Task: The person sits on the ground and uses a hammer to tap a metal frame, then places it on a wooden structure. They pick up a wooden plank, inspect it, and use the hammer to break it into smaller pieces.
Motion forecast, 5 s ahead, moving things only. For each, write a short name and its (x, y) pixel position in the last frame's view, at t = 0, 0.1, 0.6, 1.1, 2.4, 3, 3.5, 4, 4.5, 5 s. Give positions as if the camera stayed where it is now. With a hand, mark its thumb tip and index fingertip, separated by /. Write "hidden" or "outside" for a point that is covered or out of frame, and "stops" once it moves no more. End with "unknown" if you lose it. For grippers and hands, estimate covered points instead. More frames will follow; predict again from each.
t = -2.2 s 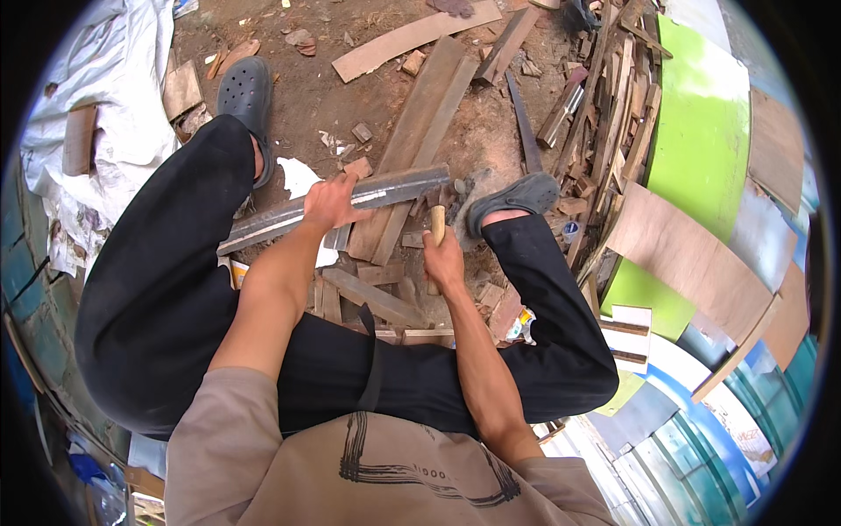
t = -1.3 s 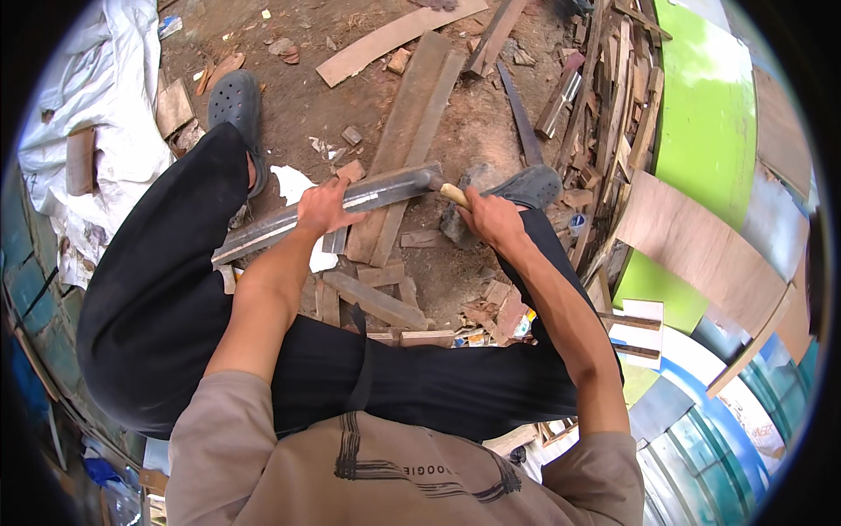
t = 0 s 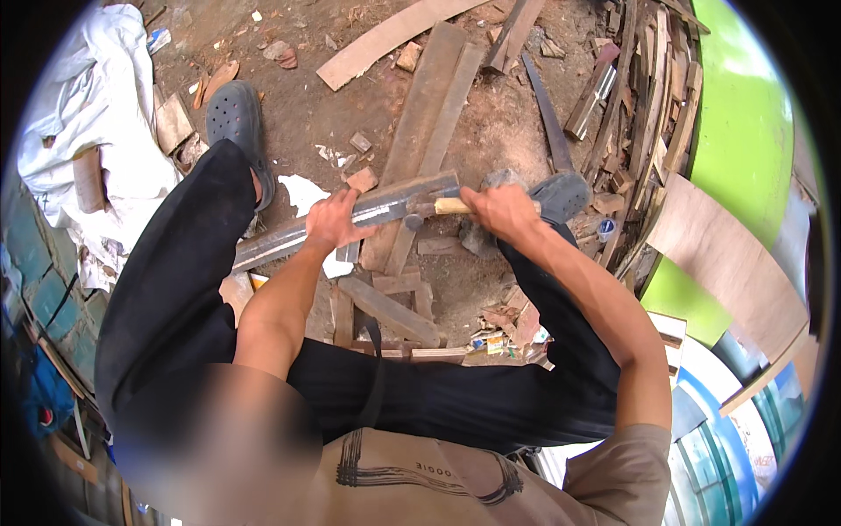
claw hammer with wooden handle: (443, 206) (438, 203) (442, 206) (441, 206) (398, 218) (441, 202) (453, 201) (404, 215) (401, 211) (456, 198)
right hand: (476, 206)/(477, 203) (470, 203)/(471, 199) (453, 219)/(474, 205) (450, 219)/(474, 201) (407, 230)/(432, 210) (452, 217)/(477, 200) (461, 211)/(484, 194) (421, 227)/(441, 212) (412, 227)/(437, 207) (467, 219)/(491, 203)

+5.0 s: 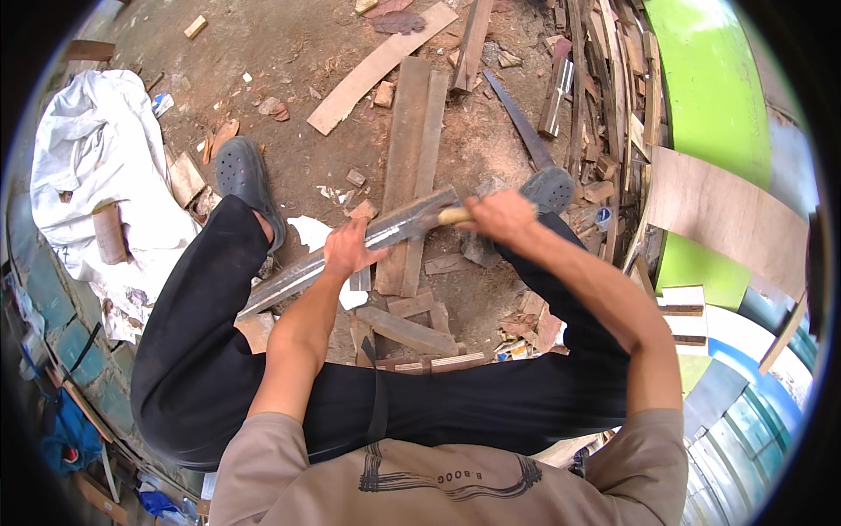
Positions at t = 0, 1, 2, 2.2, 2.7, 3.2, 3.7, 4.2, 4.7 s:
claw hammer with wooden handle: (448, 216) (462, 201) (459, 220) (477, 191) (477, 210) (426, 219) (442, 215) (471, 208) (457, 224)
right hand: (462, 232)/(481, 213) (454, 219)/(467, 225) (462, 239)/(477, 240) (462, 207)/(474, 214) (470, 228)/(486, 238) (433, 227)/(460, 213) (451, 226)/(479, 214) (477, 219)/(503, 205) (465, 232)/(494, 221)

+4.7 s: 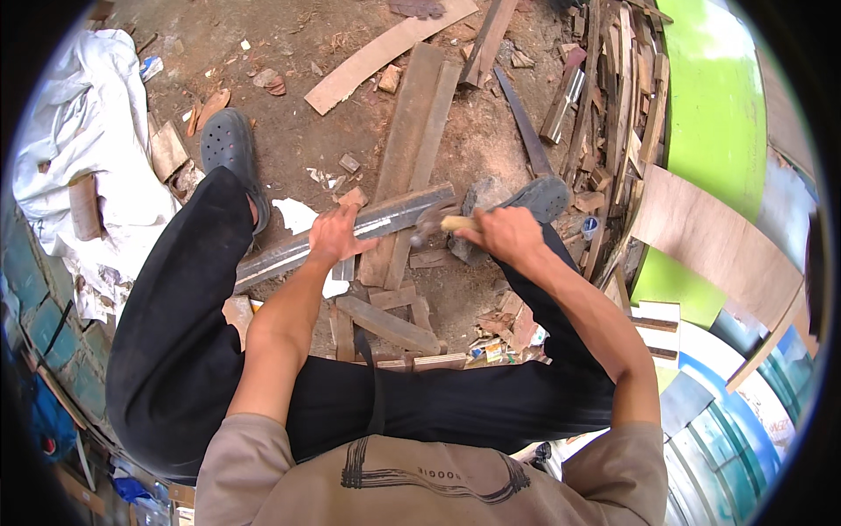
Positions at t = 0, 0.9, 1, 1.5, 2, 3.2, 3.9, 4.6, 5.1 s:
claw hammer with wooden handle: (452, 224) (443, 214) (440, 215) (450, 234) (540, 240) (461, 224) (472, 217) (405, 231) (420, 228)
dark gray wooden beam with white stripe: (344, 234) (346, 235) (347, 234) (345, 232) (339, 232) (338, 227) (339, 224) stops
left hand: (374, 243)/(354, 208) (377, 243)/(359, 207) (378, 243)/(360, 206) (377, 240)/(359, 203) (375, 237)/(355, 206) (378, 234)/(355, 186) (382, 231)/(357, 184) (356, 256)/(324, 197) (355, 260)/(326, 196)
right hand: (461, 233)/(489, 224) (449, 229)/(479, 226) (440, 226)/(468, 223) (433, 261)/(442, 252) (496, 238)/(494, 246) (453, 245)/(458, 241) (458, 242)/(462, 244) (397, 245)/(403, 240) (396, 233)/(402, 230)

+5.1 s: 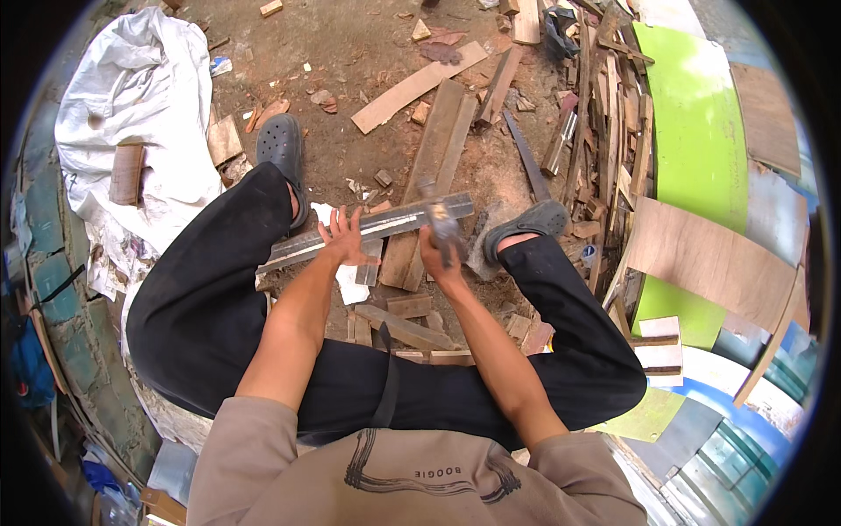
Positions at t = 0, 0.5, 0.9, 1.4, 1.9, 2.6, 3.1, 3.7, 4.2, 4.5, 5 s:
claw hammer with wooden handle: (442, 230) (475, 246) (447, 224) (441, 247) (544, 272) (528, 267) (563, 228) (544, 221) (525, 184) (521, 180) (493, 221)
dark gray wooden beam with white stripe: (364, 229) (364, 231) (364, 232) (367, 226) (370, 220) (375, 227) (412, 152) (237, 29) (242, 65) (248, 74) (320, 70)
right hand: (421, 231)/(425, 233) (439, 231)/(444, 244) (438, 239)/(440, 237) (439, 269)/(446, 270) (572, 301)/(588, 289) (554, 293)/(565, 277) (581, 259)/(598, 247) (567, 227)/(579, 208) (545, 185)/(544, 174) (546, 151)/(550, 138) (471, 156)/(486, 68)

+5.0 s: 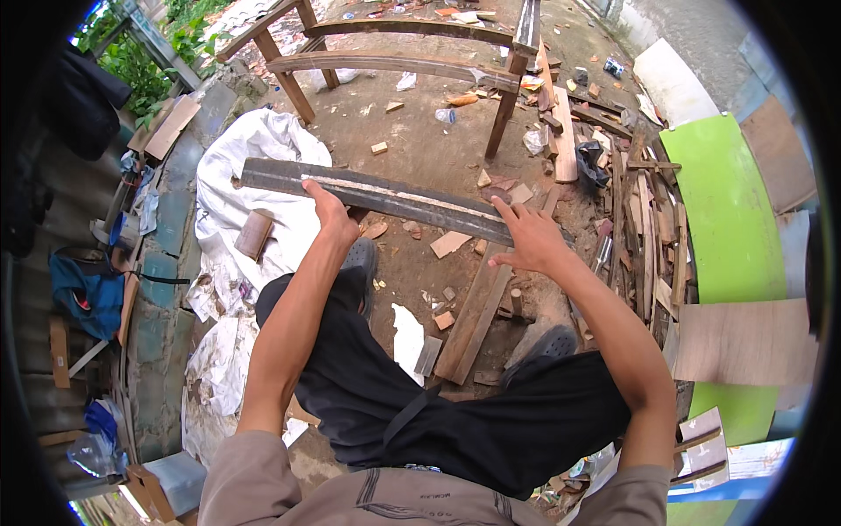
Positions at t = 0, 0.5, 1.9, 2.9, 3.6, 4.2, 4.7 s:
dark gray wooden beam with white stripe: (405, 201) (466, 201) (469, 201) (454, 182) (475, 181) (422, 176) (416, 177)
left hand: (304, 182)/(341, 178) (350, 180)/(376, 202) (324, 165)/(363, 167) (359, 151)/(400, 125) (380, 105)/(399, 113) (338, 112)/(332, 125) (372, 174)/(341, 132)
right hand: (494, 262)/(501, 202) (532, 235)/(540, 195) (562, 257)/(574, 213) (487, 242)/(503, 185) (507, 239)/(521, 176) (448, 217)/(452, 161) (435, 200)/(421, 154)

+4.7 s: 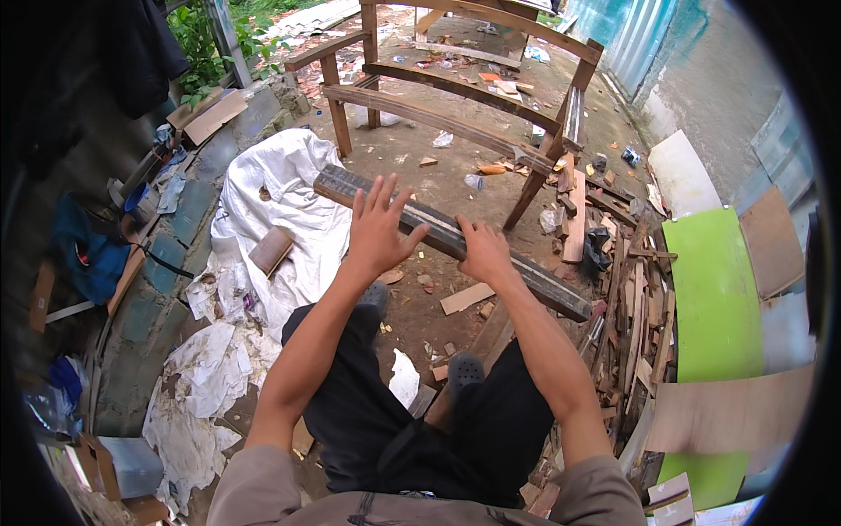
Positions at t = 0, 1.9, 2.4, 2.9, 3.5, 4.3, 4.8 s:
dark gray wooden beam with white stripe: (453, 239) (481, 258) (487, 247) (495, 259) (460, 257) (457, 218) (454, 244)
left hand: (423, 230)/(405, 183) (339, 193)/(347, 229) (392, 215)/(387, 213) (435, 225)/(438, 233) (397, 220)/(406, 234) (384, 155)/(409, 169) (406, 231)/(405, 254)
right hand: (465, 263)/(462, 219) (486, 280)/(481, 237) (498, 272)/(495, 230) (498, 279)/(498, 242) (482, 292)/(499, 236) (471, 250)/(490, 223) (475, 254)/(481, 237)

